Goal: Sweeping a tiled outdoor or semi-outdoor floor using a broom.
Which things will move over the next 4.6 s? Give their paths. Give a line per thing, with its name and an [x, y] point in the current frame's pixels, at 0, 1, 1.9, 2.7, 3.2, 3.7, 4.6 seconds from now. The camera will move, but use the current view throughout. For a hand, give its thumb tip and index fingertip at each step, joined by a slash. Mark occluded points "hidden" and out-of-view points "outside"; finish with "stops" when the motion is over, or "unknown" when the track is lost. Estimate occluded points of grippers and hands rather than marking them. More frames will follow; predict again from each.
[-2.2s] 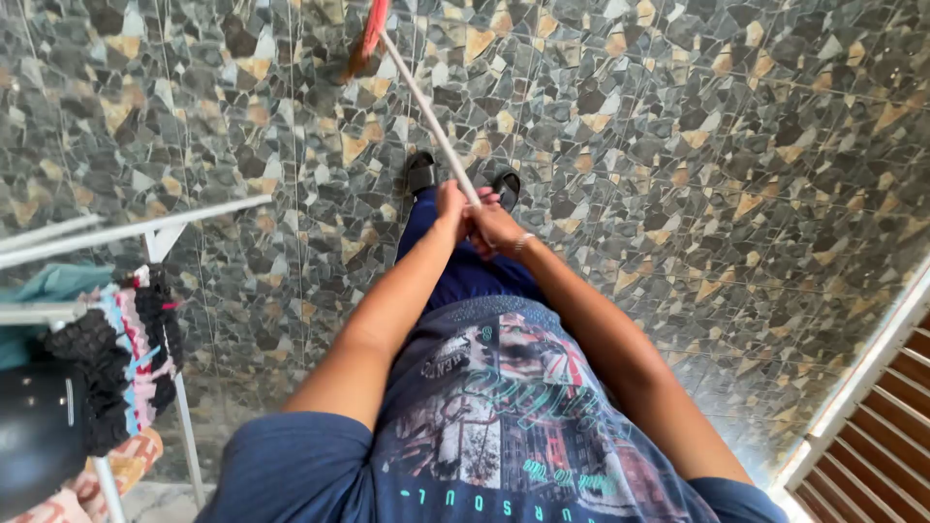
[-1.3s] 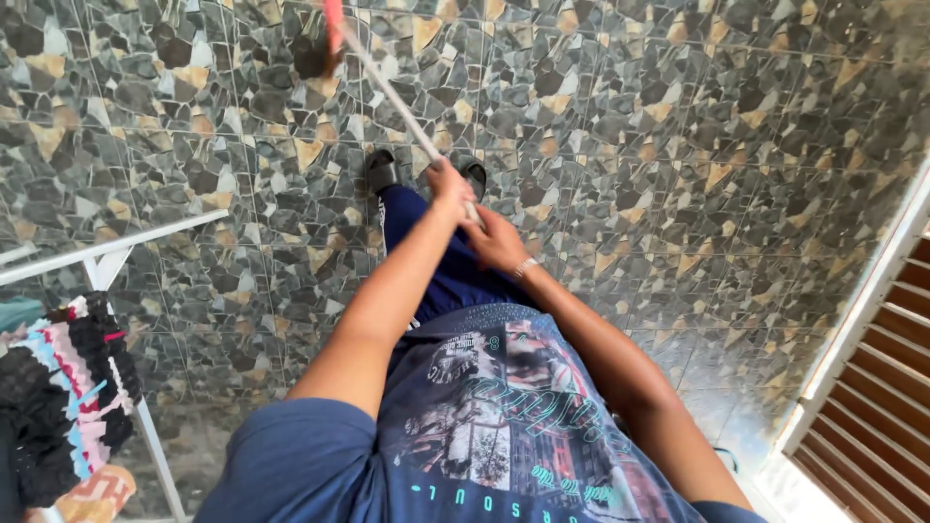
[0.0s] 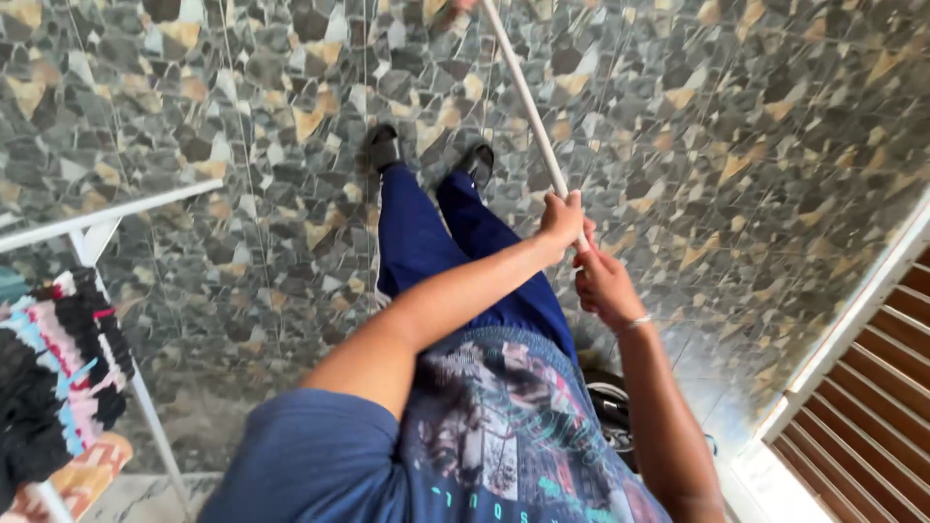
broom with red head and white handle: [523, 96] [418, 94] [398, 53] outside [491, 43] outside [405, 17]
left hand: [575, 190]/[567, 201] [502, 170]/[455, 154] [475, 153]/[443, 125] [454, 102]/[450, 100] [531, 171]/[528, 166] [398, 124]/[417, 64] [445, 103]/[450, 116]
right hand: [588, 244]/[577, 265] [517, 203]/[512, 226] [477, 156]/[465, 179] [443, 119]/[449, 111] [537, 156]/[547, 159] [387, 92]/[386, 109] [449, 113]/[442, 117]

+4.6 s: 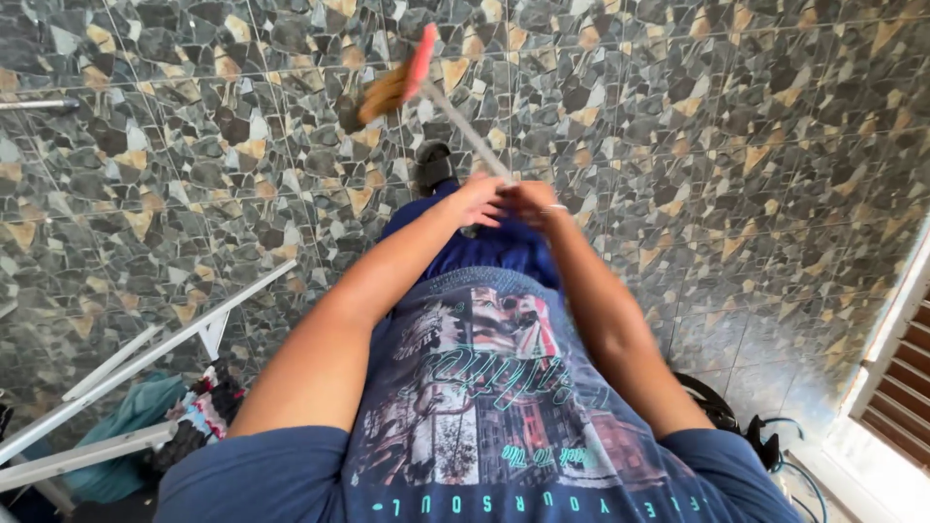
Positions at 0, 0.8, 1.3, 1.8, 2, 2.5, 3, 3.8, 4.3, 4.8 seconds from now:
broom with red head and white handle: [462, 125] [509, 123] [501, 103] [598, 90] [555, 97] [573, 108] [440, 90] [354, 47] [521, 13] [356, 29]
left hand: [503, 182]/[506, 188] [515, 166]/[501, 170] [562, 157]/[557, 167] [575, 167]/[562, 169] [570, 161]/[559, 168] [561, 162]/[545, 164] [527, 156]/[513, 159] [455, 127]/[457, 157] [405, 112]/[409, 122] [419, 104]/[422, 118]
right hand: [507, 189]/[501, 192] [536, 176]/[537, 179] [550, 179]/[546, 185] [630, 178]/[628, 177] [604, 187]/[601, 184] [599, 185]/[607, 183] [504, 168]/[511, 171] [428, 148]/[433, 146] [523, 113]/[528, 118] [413, 111]/[421, 113]

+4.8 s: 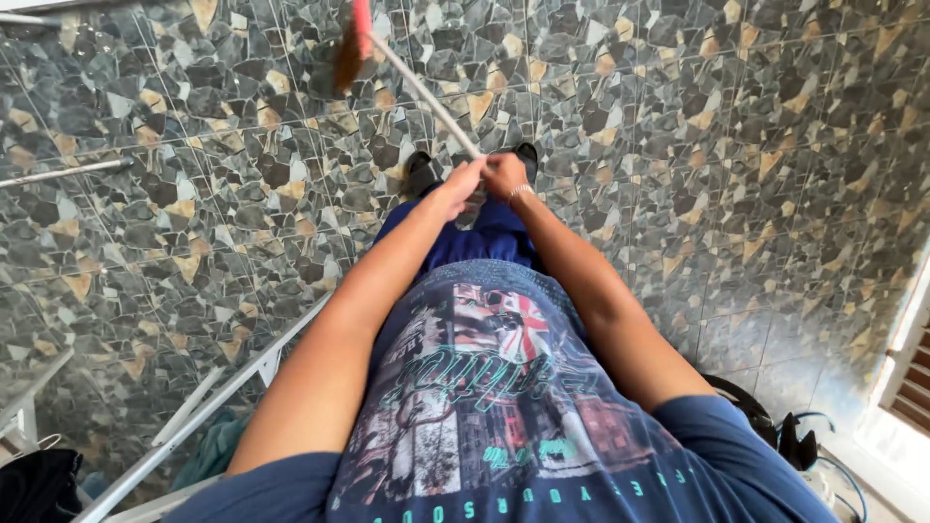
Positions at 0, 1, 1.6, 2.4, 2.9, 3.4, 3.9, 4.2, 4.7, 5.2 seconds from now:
broom with red head and white handle: [424, 96] [581, 118] [561, 109] [505, 73] [672, 14] outside outside [526, 20] [671, 53] [666, 95]
left hand: [485, 158]/[481, 167] [598, 159]/[586, 168] [618, 164]/[613, 182] [576, 129]/[574, 151] [586, 85]/[571, 96] [558, 31]/[544, 52] [566, 32]/[551, 55] [574, 75]/[556, 96] [610, 100]/[584, 115] [606, 126]/[581, 138]
right hand: [477, 164]/[481, 164] [616, 178]/[616, 184] [609, 189]/[608, 197] [557, 139]/[550, 151] [650, 89]/[643, 100] [592, 30]/[581, 34] [639, 65]/[630, 80] [562, 115]/[557, 127] [653, 105]/[646, 111] [651, 152]/[655, 159]

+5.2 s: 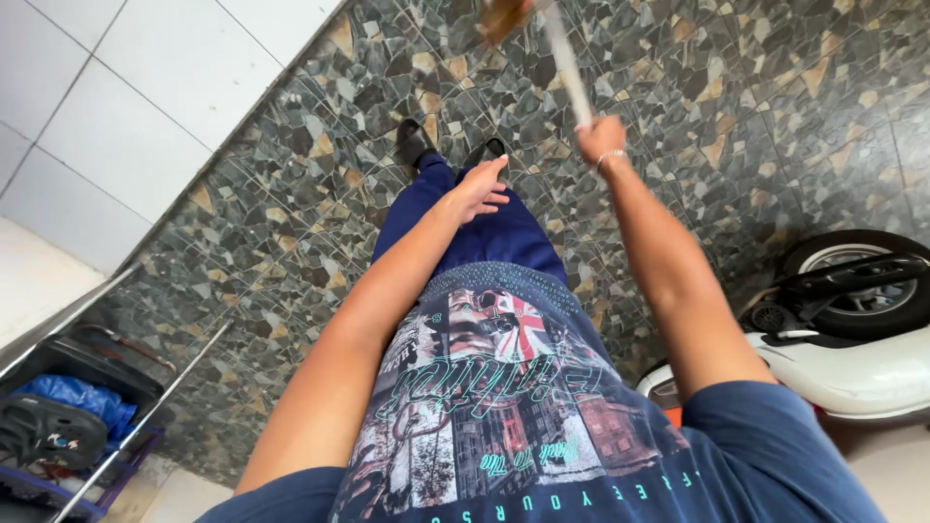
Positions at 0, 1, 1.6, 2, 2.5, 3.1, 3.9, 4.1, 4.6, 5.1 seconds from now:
broom with red head and white handle: [564, 61] [561, 82] [594, 61] [428, 114] [442, 39] [385, 25] outside outside [488, 33] [483, 5]
left hand: [503, 156]/[497, 164] [520, 162]/[517, 176] [526, 160]/[520, 172] [486, 157]/[496, 168] [418, 135]/[426, 142] [351, 115]/[368, 122] [448, 120]/[435, 122] [452, 107]/[440, 112] [488, 117]/[471, 120] [505, 94]/[505, 118]
right hand: [579, 125]/[589, 127] [584, 154]/[582, 156] [597, 127]/[599, 129] [482, 166]/[486, 175] [478, 145]/[476, 150] [425, 104]/[429, 113] [507, 73]/[513, 84] [523, 43]/[524, 67] [511, 105]/[514, 117] [523, 133]/[520, 135]

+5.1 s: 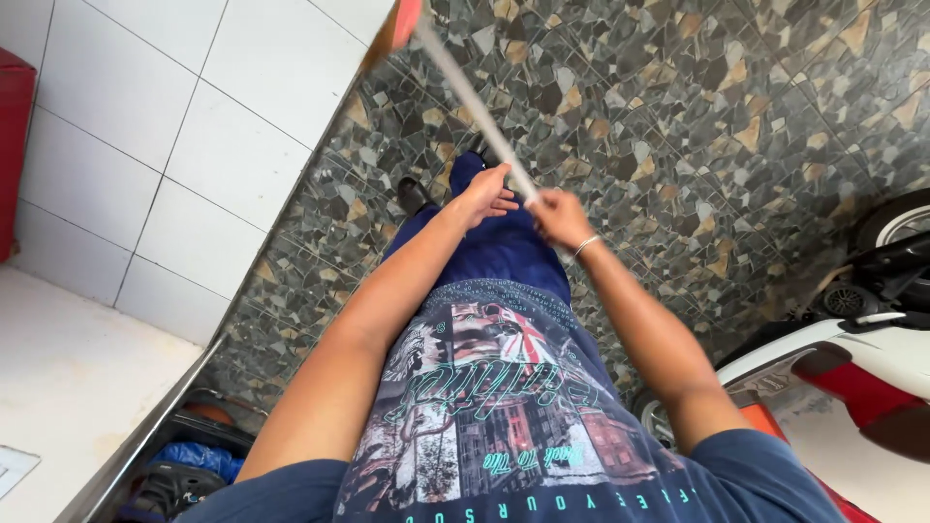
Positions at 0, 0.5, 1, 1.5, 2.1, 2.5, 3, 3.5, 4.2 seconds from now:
broom with red head and white handle: [471, 102] [559, 45] [482, 139] [540, 69] outside [459, 35] outside [438, 12] [466, 45]
left hand: [508, 164]/[512, 178] [505, 158]/[499, 163] [531, 164]/[526, 180] [510, 163]/[506, 178] [464, 140]/[464, 155] [432, 143]/[438, 160] [407, 84]/[421, 104] [403, 135]/[410, 167] [428, 127]/[429, 123]
right hand: [528, 204]/[526, 203] [561, 106]/[565, 107] [529, 182]/[532, 195] [555, 167]/[553, 171] outside/[546, 3] [451, 175]/[447, 172] outside [412, 125]/[409, 123] [433, 186]/[417, 188]

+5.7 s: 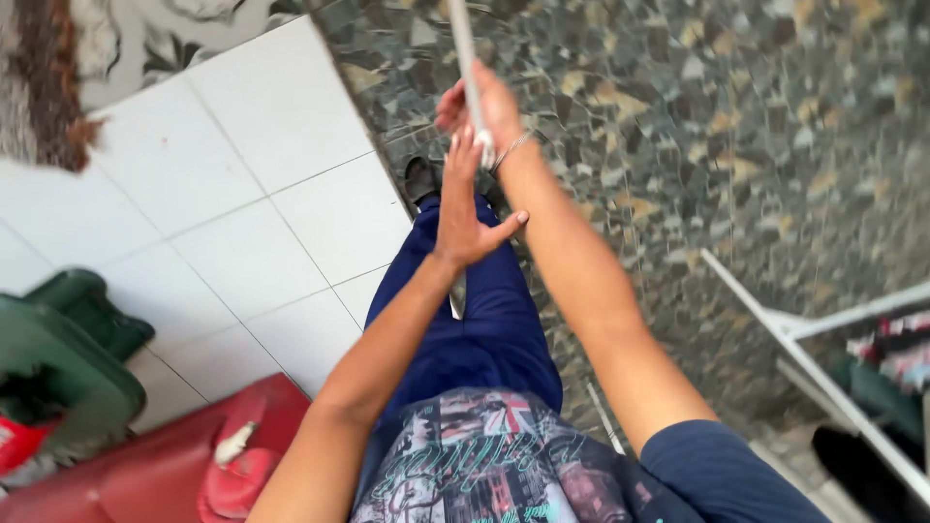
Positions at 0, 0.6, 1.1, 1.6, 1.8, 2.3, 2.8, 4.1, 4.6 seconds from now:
broom with red head and white handle: [465, 51] [633, 225] [632, 201] [565, 52] outside [563, 24] outside [605, 122] outside
left hand: [524, 211]/[481, 142] [639, 251]/[620, 262] [690, 266]/[672, 256] [562, 44]/[560, 44] outside [588, 49]/[570, 58] outside [583, 128]/[574, 107] outside
right hand: [478, 61]/[459, 89] [592, 218]/[568, 222] [585, 197]/[597, 198] [509, 51]/[501, 50] outside [548, 71]/[528, 61] outside [553, 172]/[546, 178] [528, 22]/[522, 17]

